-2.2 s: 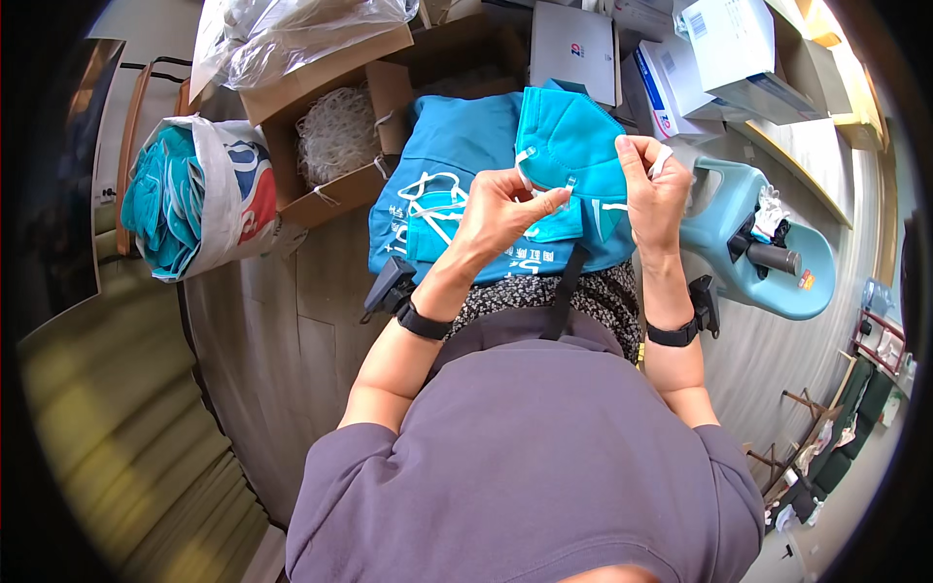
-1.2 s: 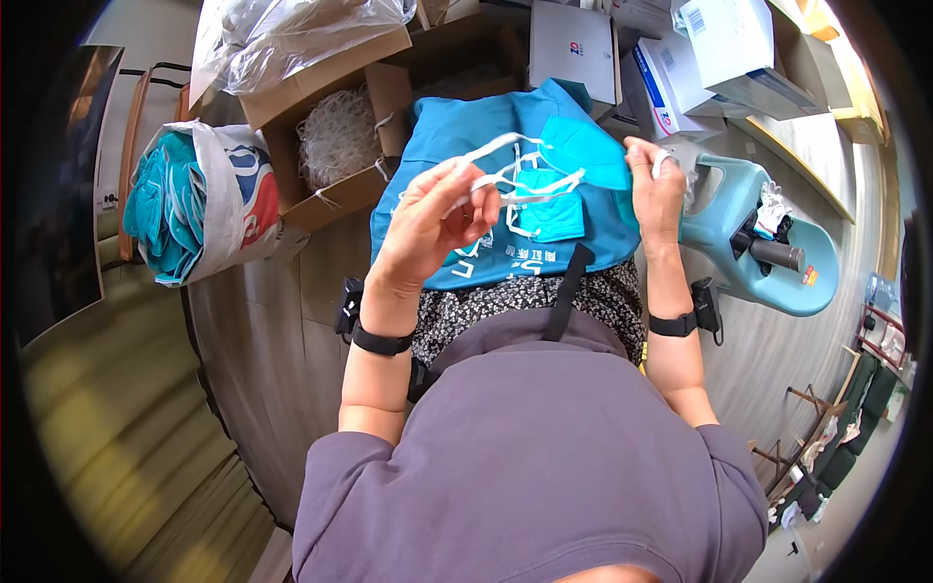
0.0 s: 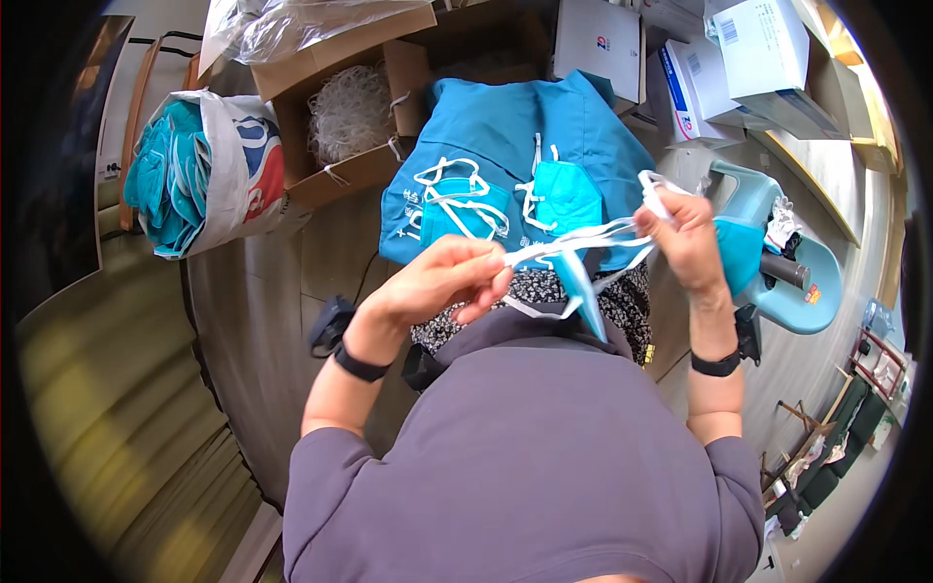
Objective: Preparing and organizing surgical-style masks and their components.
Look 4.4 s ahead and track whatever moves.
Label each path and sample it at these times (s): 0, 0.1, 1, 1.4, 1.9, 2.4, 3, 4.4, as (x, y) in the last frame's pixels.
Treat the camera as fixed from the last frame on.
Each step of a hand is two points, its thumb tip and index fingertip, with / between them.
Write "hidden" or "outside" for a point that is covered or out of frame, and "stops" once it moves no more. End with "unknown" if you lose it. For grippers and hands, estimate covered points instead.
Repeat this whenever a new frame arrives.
teal folded face mask: (579, 289) (559, 273) (564, 258) (577, 253) (588, 260) (599, 262) (605, 243) hidden
teal folded face mask: (466, 214) (466, 214) (478, 204) (589, 158) (612, 177) (614, 168) (567, 182) (613, 251)
teal folded face mask: (738, 254) (659, 275) hidden hidden hidden hidden hidden (665, 231)
left hand: (497, 254)/(491, 290) (494, 227)/(507, 256) (444, 187)/(436, 210) (558, 193)/(551, 215) (572, 169)/(563, 163) (560, 220)/(548, 232) (510, 163)/(542, 196) (516, 256)/(491, 292)
right hand: (645, 204)/(651, 221) (645, 211)/(643, 236) (575, 241)/(562, 241) (603, 193)/(606, 184) (642, 197)/(638, 190) (655, 170)/(650, 162) (612, 156)/(613, 128) (665, 180)/(672, 190)

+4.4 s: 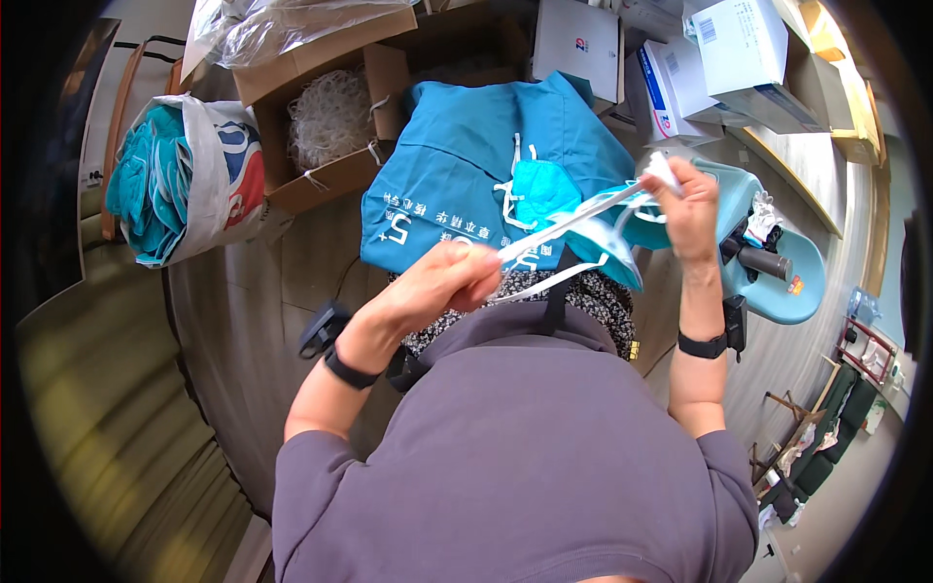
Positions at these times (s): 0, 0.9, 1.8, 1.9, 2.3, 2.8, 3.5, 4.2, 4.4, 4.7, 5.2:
teal folded face mask: (545, 192) (547, 201) (638, 171) (638, 173) (641, 161) (654, 164) (534, 137) (509, 146) hidden hidden hidden
teal folded face mask: (646, 226) (628, 232) hidden hidden hidden hidden (600, 176) (579, 210) (566, 169) (563, 146) (583, 146)
left hand: (498, 255)/(474, 293) (532, 174)/(522, 160) (596, 166)/(582, 157) (597, 173)/(582, 165) (604, 211)/(589, 199) (567, 201)/(554, 203) (519, 137)/(531, 180) (559, 168)/(544, 208) (555, 148)/(544, 190) (592, 172)/(588, 204) (505, 209)/(504, 233)
right hand: (644, 176)/(651, 185) (717, 221)/(697, 216) (652, 160)/(656, 190) (654, 156)/(661, 191) (664, 140)/(651, 151) (671, 146)/(657, 152) (638, 125)/(613, 126) (561, 160)/(582, 182) (568, 142)/(580, 168) (619, 104)/(622, 122) (569, 120)/(570, 131)

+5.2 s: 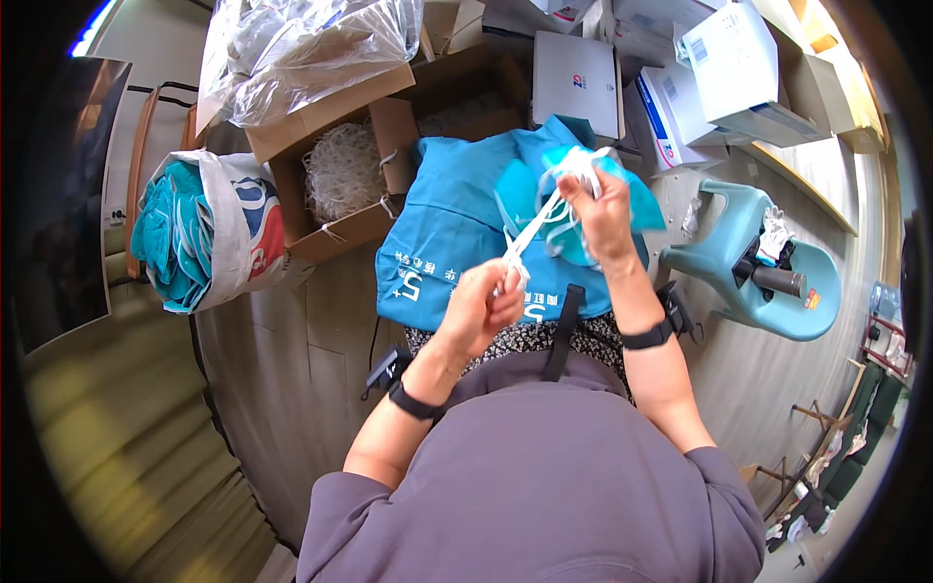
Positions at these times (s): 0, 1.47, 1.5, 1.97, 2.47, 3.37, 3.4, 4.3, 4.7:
teal folded face mask: hidden hidden hidden hidden (519, 312) (545, 265) (534, 269) (483, 356) (531, 292)
teal folded face mask: (576, 204) (501, 169) (492, 183) (538, 296) (565, 367) stops
left hand: (507, 268)/(507, 292) (480, 144)/(486, 146) (476, 145)/(485, 147) (523, 252)/(518, 230) (541, 280)/(543, 269) (560, 297)/(558, 285) (556, 300)/(554, 288) (499, 393)/(499, 358) (505, 354)/(525, 340)
right hand: (565, 172)/(568, 182) (535, 224)/(540, 236) (534, 256)/(542, 262) (549, 374)/(546, 347) (565, 302)/(571, 286) (574, 295)/(575, 298) (586, 286)/(584, 289) (621, 259)/(611, 266) (546, 303)/(540, 291)

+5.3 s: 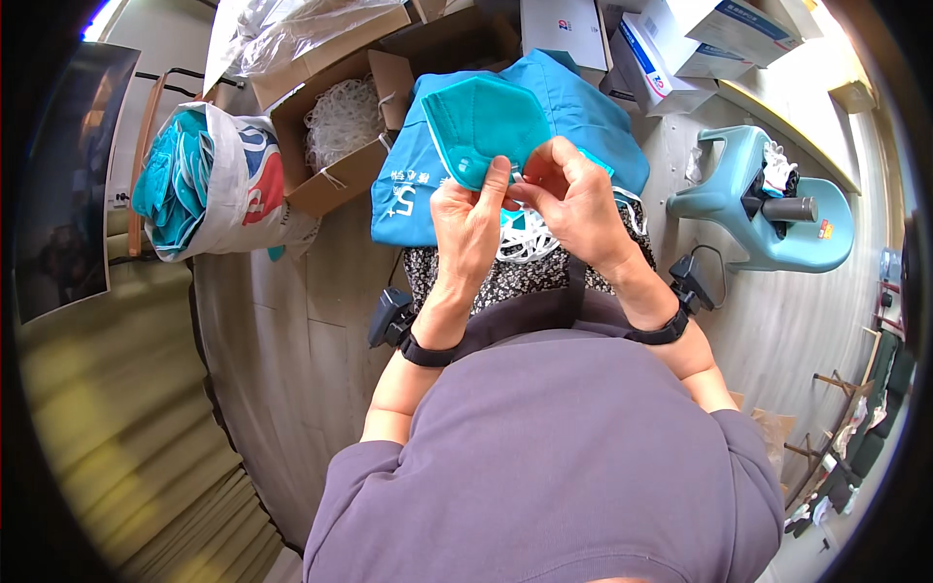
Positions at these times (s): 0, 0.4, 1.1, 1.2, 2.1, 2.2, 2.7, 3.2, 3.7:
teal folded face mask: hidden hidden hidden hidden (488, 189) (488, 181) (460, 124) (451, 165) (448, 164)
teal folded face mask: (487, 128) (480, 170) (503, 162) (484, 187) (429, 280) (450, 279) (487, 252) (492, 285) (497, 265)
left hand: (502, 160)/(514, 168) (517, 196)/(515, 193) (493, 200)/(489, 193) (468, 215)/(463, 202) (432, 204)/(432, 198) (463, 205)/(458, 197) (474, 161)/(472, 158) (471, 195)/(473, 190) (478, 183)/(471, 174)
right hand: (518, 189)/(532, 177) (573, 158)/(568, 160) (550, 179)/(539, 181) (586, 133)/(576, 139) (499, 156)/(496, 147) (504, 145)/(500, 140) (480, 179)/(490, 170) (556, 109)/(560, 113) (495, 178)/(501, 176)

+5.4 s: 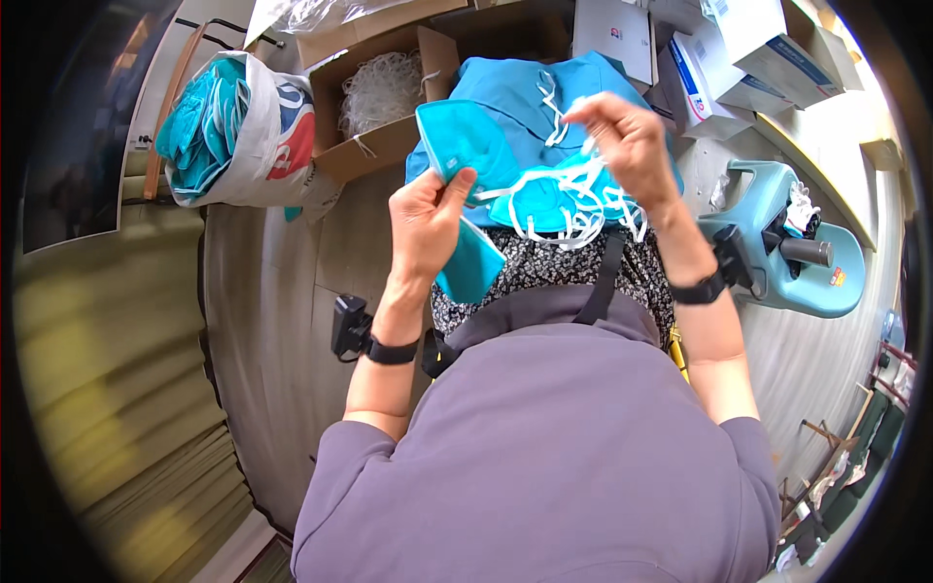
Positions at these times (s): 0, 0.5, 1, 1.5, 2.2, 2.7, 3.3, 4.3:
teal folded face mask: hidden hidden hidden (524, 201) (515, 160) (548, 180) (492, 141) (537, 172)
teal folded face mask: (466, 146) (439, 155) (422, 229) (501, 302) (545, 270) (564, 284) (532, 260) hidden
teal folded face mask: (471, 265) (473, 284) (409, 277) hidden hidden hidden hidden hidden
left hand: (473, 171)/(478, 175) (450, 190)/(439, 175) (390, 199)/(411, 206) (520, 253)/(509, 247) (550, 203)/(537, 201) (557, 199)/(543, 234) (518, 170)/(524, 165) (500, 195)/(516, 179)
right hand: (581, 121)/(576, 126) (561, 141)/(564, 139) (529, 211)/(538, 197) (552, 210)/(541, 203) (549, 170)/(538, 185) (578, 127)/(583, 163) (538, 188)/(547, 181) (580, 163)/(576, 164)

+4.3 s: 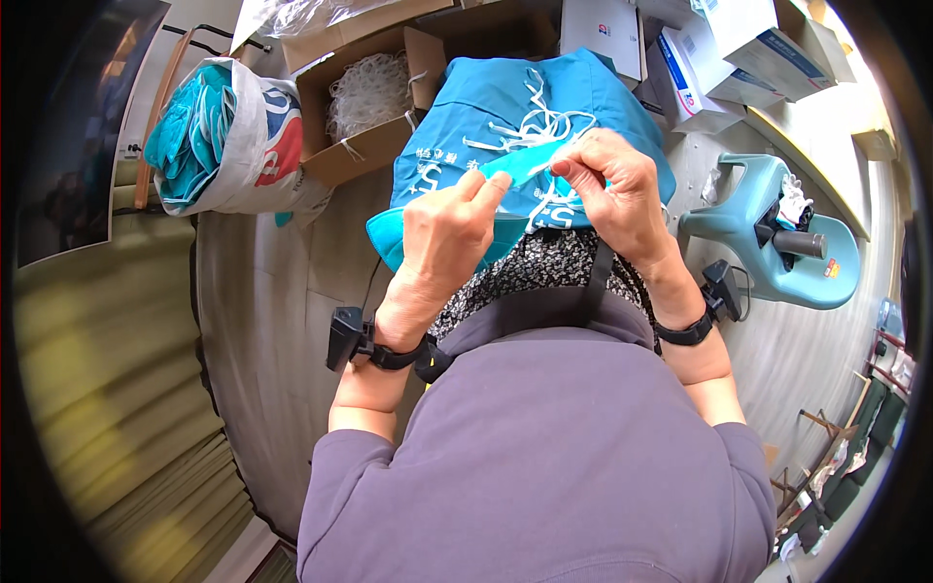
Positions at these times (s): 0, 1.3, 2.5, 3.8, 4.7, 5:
teal folded face mask: (525, 175) (460, 320) hidden hidden hidden hidden
teal folded face mask: (621, 176) (621, 176) (565, 132) (537, 148) (572, 191) (479, 97)
left hand: (488, 199)/(504, 182) (402, 275)/(405, 284) (591, 197)/(567, 171) (512, 182)/(499, 200) (514, 169)/(510, 182) (426, 138)/(430, 144)
right hand: (569, 165)/(564, 166) (595, 200)/(587, 196) (601, 112)/(608, 118) (631, 128)/(626, 115) (578, 172)/(567, 158) (605, 142)/(600, 148)

